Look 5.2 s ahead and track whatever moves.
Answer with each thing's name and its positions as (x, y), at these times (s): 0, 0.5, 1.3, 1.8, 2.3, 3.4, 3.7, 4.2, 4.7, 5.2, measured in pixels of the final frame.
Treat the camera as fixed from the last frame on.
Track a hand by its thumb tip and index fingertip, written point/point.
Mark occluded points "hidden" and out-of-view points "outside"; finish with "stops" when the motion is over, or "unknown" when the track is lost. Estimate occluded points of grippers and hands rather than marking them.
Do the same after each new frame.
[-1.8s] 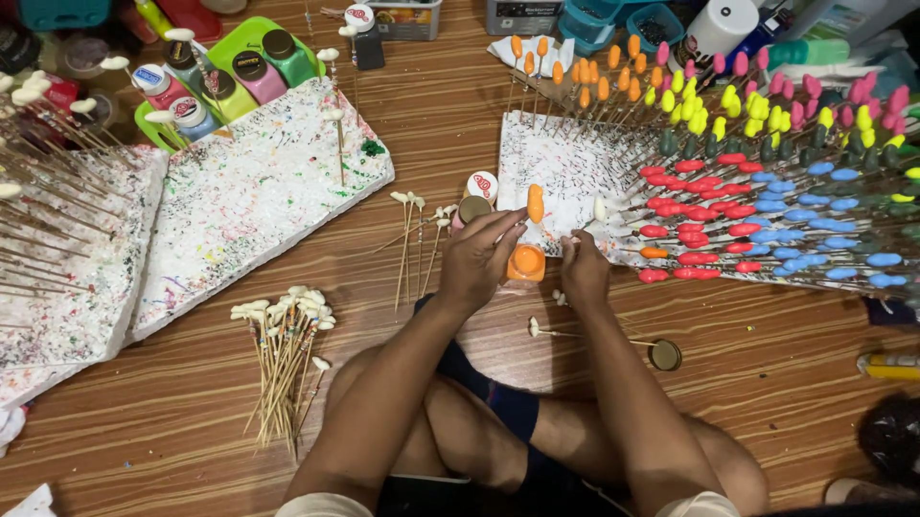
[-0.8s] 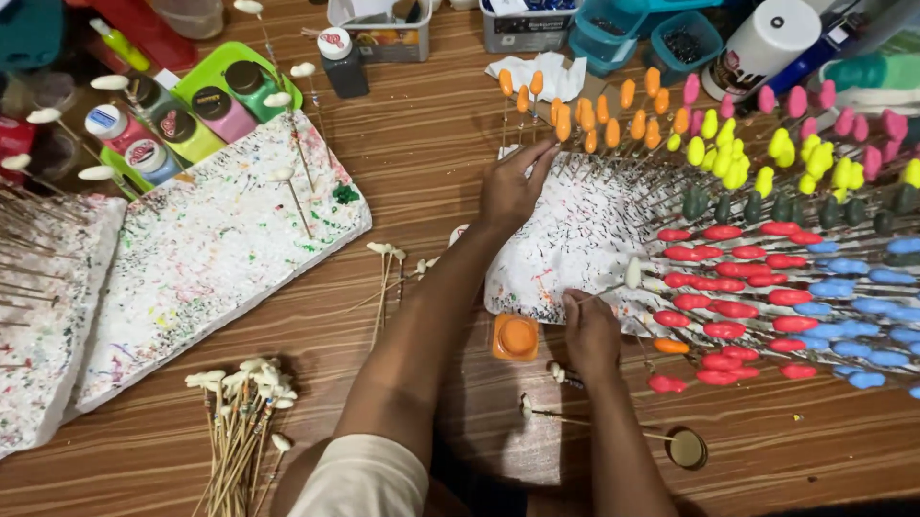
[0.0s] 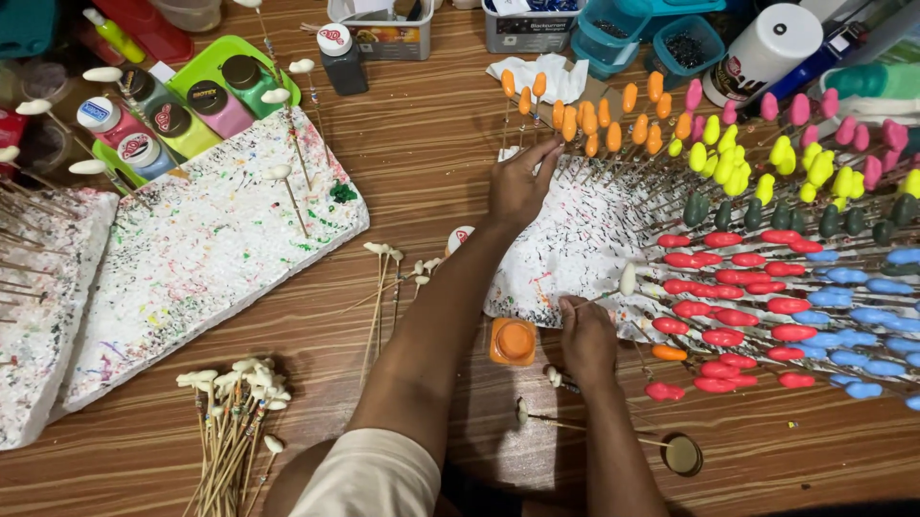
wooden skewer with oval molded tip: (605, 294) (603, 295) (601, 296) (598, 301) (610, 338) (728, 403) (735, 406) (750, 401) (717, 406) (768, 438)
left hand: (555, 154)/(562, 141) (553, 153)/(558, 144) (551, 154)/(555, 144) (548, 180)/(546, 160) (519, 359)/(519, 329) (583, 439)/(596, 428) (570, 444)/(580, 435) (501, 420)/(487, 398) (565, 448)/(571, 438) (588, 466)/(582, 424)
right hand: (562, 303)/(564, 303) (561, 303)/(562, 303) (560, 304)/(562, 304) (569, 304)/(567, 307) (575, 345)/(565, 342) (642, 404)/(613, 400) (656, 412)/(622, 402) (659, 404)/(631, 397) (631, 405)/(607, 405) (680, 410)/(644, 397)

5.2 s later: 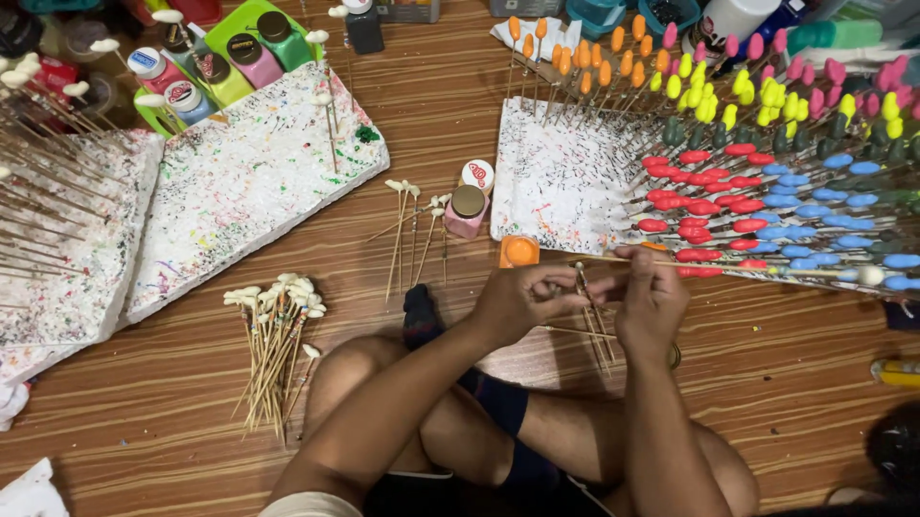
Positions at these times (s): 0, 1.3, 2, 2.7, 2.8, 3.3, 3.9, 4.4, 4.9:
wooden skewer with oval molded tip: (719, 267) (669, 255) (624, 247) (542, 267) (555, 270) (579, 290) (597, 279) (568, 269) (563, 270)
left hand: (578, 307)/(574, 279) (511, 277)/(497, 278) (521, 256)/(499, 275) (516, 230)/(517, 223) (518, 229)/(520, 226) (536, 246)/(539, 239) (521, 289)/(532, 295) (506, 290)/(503, 297) (470, 216)/(478, 220)
right hand: (652, 256)/(624, 255) (585, 261)/(574, 264) (573, 276)/(564, 277) (575, 301)/(553, 276) (589, 287)/(569, 258) (570, 283)/(565, 268) (584, 266)/(571, 259) (553, 264)/(545, 262) (549, 267)/(544, 263)

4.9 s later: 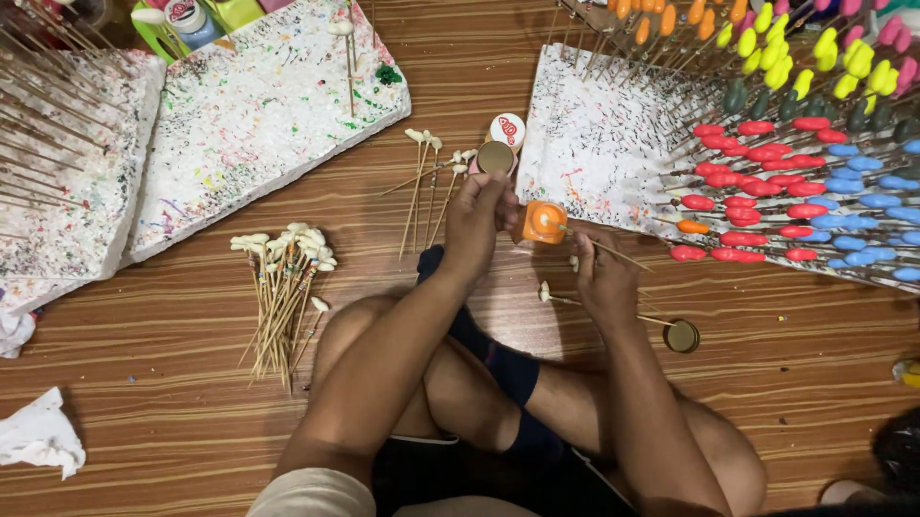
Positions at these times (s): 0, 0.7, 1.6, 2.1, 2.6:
wooden skewer with oval molded tip: (597, 244) (595, 245) (617, 267) (598, 267) (580, 253)
left hand: (500, 178)/(508, 182) (497, 188)/(507, 181) (571, 224)/(573, 227) (571, 235)/(573, 230) (564, 241)/(564, 232)
right hand: (581, 240)/(575, 234) (578, 240)/(573, 236) (614, 257)/(601, 248) (605, 259)/(610, 248) (576, 258)/(576, 227)

